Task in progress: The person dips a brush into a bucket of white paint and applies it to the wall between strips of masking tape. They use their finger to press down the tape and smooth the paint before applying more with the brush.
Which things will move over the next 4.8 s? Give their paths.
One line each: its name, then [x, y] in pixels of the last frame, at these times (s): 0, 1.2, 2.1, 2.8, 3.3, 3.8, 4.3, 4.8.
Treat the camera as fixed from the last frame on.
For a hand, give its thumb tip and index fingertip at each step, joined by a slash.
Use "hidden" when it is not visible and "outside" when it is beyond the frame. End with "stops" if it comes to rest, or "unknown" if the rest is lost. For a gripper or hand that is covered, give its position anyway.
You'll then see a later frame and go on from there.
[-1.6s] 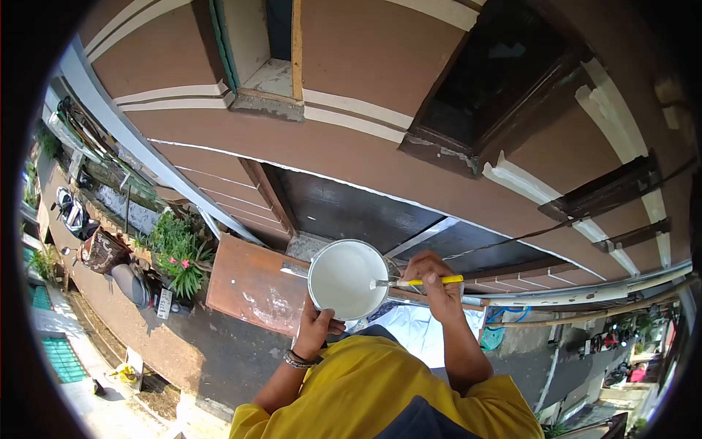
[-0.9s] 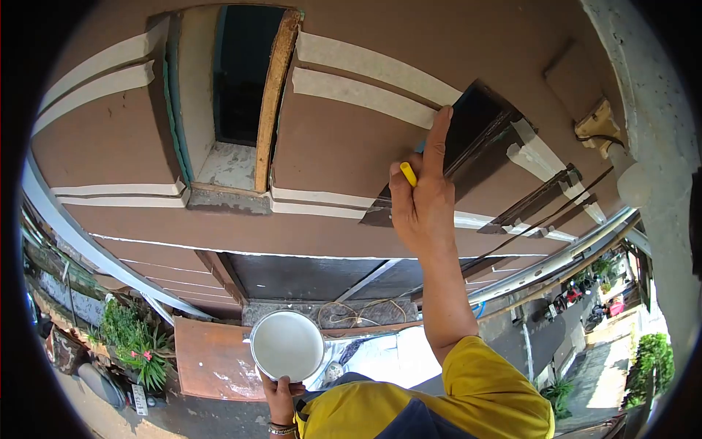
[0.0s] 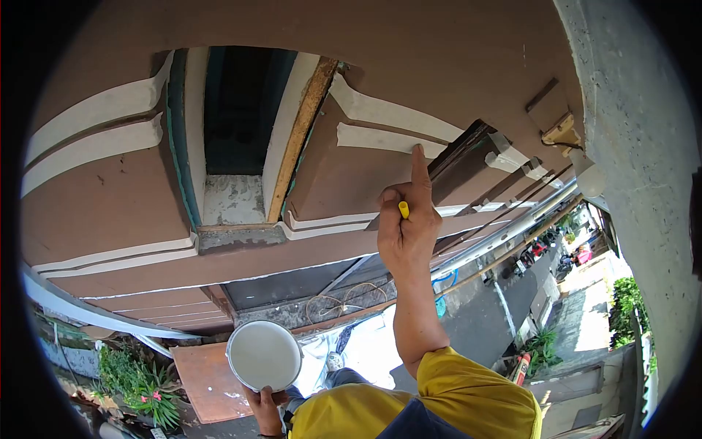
white paint bucket: [264, 357] [251, 360] [257, 357] [260, 358] [279, 351] [290, 347] [271, 359] [270, 359]
yellow-handled paintbrush: [404, 210] [349, 208] [433, 192] [352, 223] [360, 328] [376, 284] [355, 258] [303, 285]
left hand: [264, 386]/[255, 374] [251, 388]/[241, 376] [255, 386]/[248, 374] [260, 388]/[247, 374] [273, 382]/[260, 363] [283, 377]/[272, 359] [267, 387]/[257, 372] [267, 389]/[257, 373]
right hand: [401, 201]/[425, 149] [348, 194]/[359, 125] [429, 189]/[452, 144] [330, 217]/[328, 150] [377, 319]/[364, 326] [381, 265]/[371, 240] [341, 250]/[370, 221] [290, 279]/[320, 235]

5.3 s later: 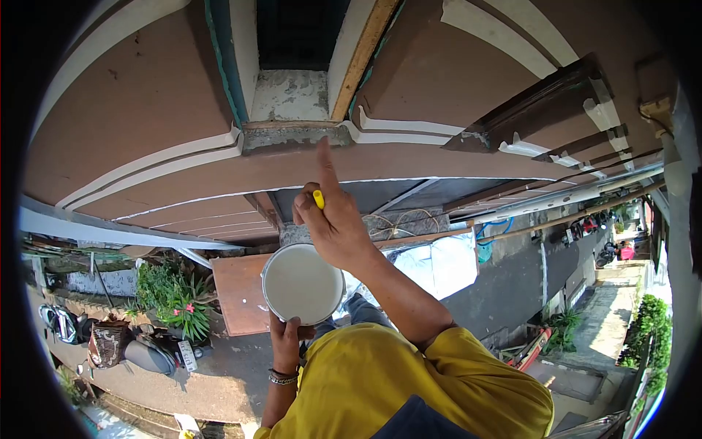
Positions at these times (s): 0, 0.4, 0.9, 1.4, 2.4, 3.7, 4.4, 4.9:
white paint bucket: [303, 284] [300, 283] [300, 282] [299, 286] [325, 269] [336, 262] [354, 259] [367, 260]
yellow-handled paintbrush: [319, 201] [435, 179] [419, 180] [354, 192] [331, 258] [377, 280] [414, 287] [435, 291]
left hand: [295, 318]/[288, 302] [293, 317]/[284, 299] [292, 315]/[285, 298] [293, 319]/[286, 303] [322, 308]/[292, 279] [323, 300]/[294, 272] [334, 297]/[312, 264] [339, 297]/[331, 264]
right hand: [308, 193]/[339, 137] [417, 166]/[446, 137] [402, 168]/[432, 133] [331, 180]/[374, 131] [325, 264]/[326, 254] [373, 282]/[374, 278] [413, 288]/[410, 284] [438, 297]/[430, 291]

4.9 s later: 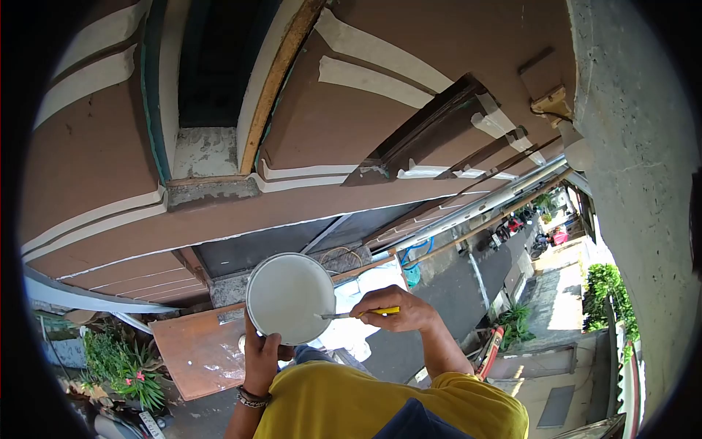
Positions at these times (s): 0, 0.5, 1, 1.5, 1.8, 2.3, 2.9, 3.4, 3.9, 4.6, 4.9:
white paint bucket: [291, 299] [305, 285] [301, 293] [288, 297] [284, 297] [282, 298] [284, 300] [284, 301] [280, 300] stops
yellow-handled paintbrush: [358, 314] [409, 274] [459, 157] [454, 150] [457, 148] [470, 157] [460, 155] [463, 156] [470, 152] [463, 166] [437, 171]
left hand: [273, 336]/[259, 307] [283, 325]/[277, 299] [282, 330]/[277, 309] [272, 333]/[268, 316] [269, 332]/[267, 316] [269, 335]/[262, 314] [271, 337]/[262, 313] [270, 336]/[264, 316] stops
right hand: [363, 319]/[353, 315] [435, 287]/[422, 277] [480, 193]/[473, 168] [473, 180]/[467, 157] [475, 179]/[469, 157] [486, 192]/[482, 168] [474, 186]/[470, 163] [477, 189]/[473, 167] [482, 182]/[478, 161] [478, 200]/[473, 175] [435, 211]/[442, 171]

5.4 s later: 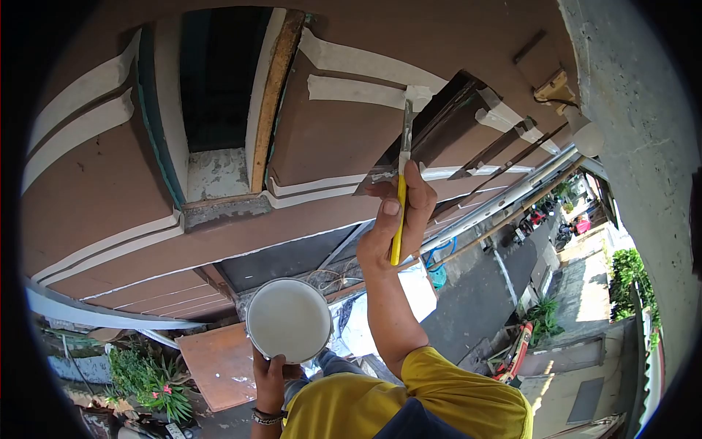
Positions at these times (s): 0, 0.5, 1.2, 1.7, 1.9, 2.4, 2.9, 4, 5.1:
yellow-handled paintbrush: [403, 170] [381, 171] [371, 172] [378, 175] [359, 172] [385, 174] [402, 152] [402, 144] [406, 139]
right hand: [394, 205]/[406, 162] [377, 211]/[389, 168] [362, 216]/[375, 169] [364, 221]/[381, 171] [349, 218]/[366, 169] [392, 227]/[398, 174] [436, 189]/[415, 156] [443, 174]/[419, 149] [439, 171]/[422, 147]

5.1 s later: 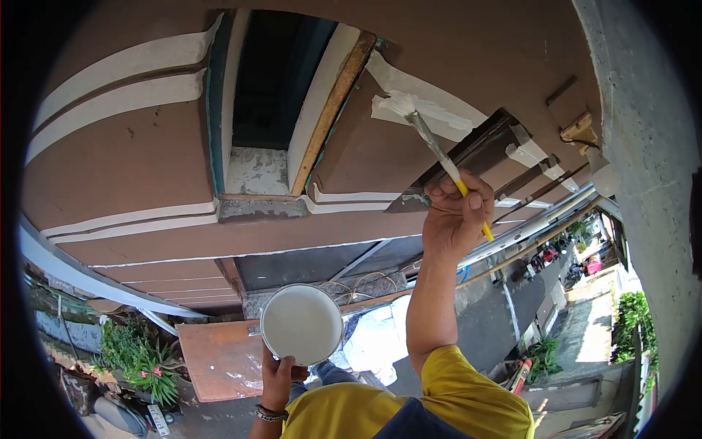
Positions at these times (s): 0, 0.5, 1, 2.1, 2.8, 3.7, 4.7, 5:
yellow-handled paintbrush: [449, 166] [445, 174] [435, 170] [444, 166] [451, 168] [453, 162] [502, 180] [493, 176]
right hand: [475, 197]/[461, 174] [463, 219]/[459, 187] [457, 207]/[449, 176] [466, 199]/[456, 172] [479, 199]/[466, 175] [486, 186]/[471, 165] [521, 202]/[512, 187] [517, 194]/[503, 179]

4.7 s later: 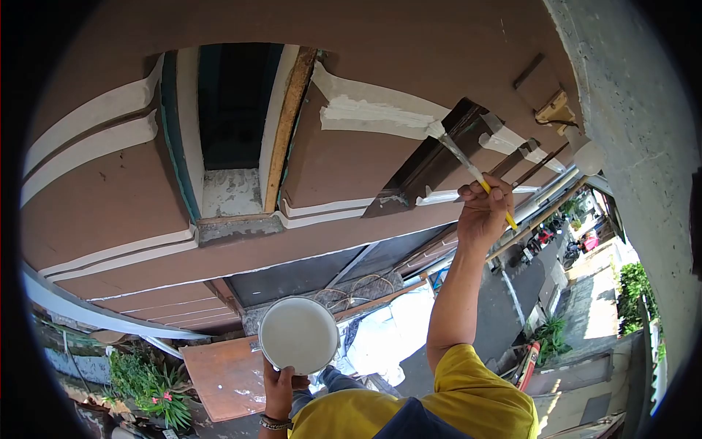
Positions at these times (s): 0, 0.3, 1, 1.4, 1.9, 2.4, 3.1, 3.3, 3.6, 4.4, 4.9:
white paint bucket: [298, 336] [300, 335] [299, 340] [289, 345] [285, 339] [294, 331] [331, 319] [340, 316] [342, 317] [329, 326] [328, 316]
yellow-handled paintbrush: [475, 172] [464, 170] [473, 177] [481, 179] [423, 252] [349, 300] [326, 308] [333, 308] [344, 309] [375, 333] [382, 325]
left hand: [289, 368]/[276, 348] [290, 366]/[283, 348] [290, 369]/[283, 354] [281, 375]/[275, 360] [276, 370]/[268, 353] [289, 364]/[275, 345] [333, 351]/[301, 333] [343, 351]/[310, 335] [344, 348]/[310, 334] [333, 356]/[299, 345] [326, 347]/[309, 332]
right hand: [497, 194]/[486, 179] [492, 185]/[476, 172] [497, 197]/[485, 182] [500, 198]/[489, 183] [447, 261]/[433, 250] [360, 297]/[350, 296] [324, 309]/[320, 303] [329, 308]/[325, 301] [345, 310]/[338, 304] [377, 333]/[370, 330] [384, 325]/[379, 323]

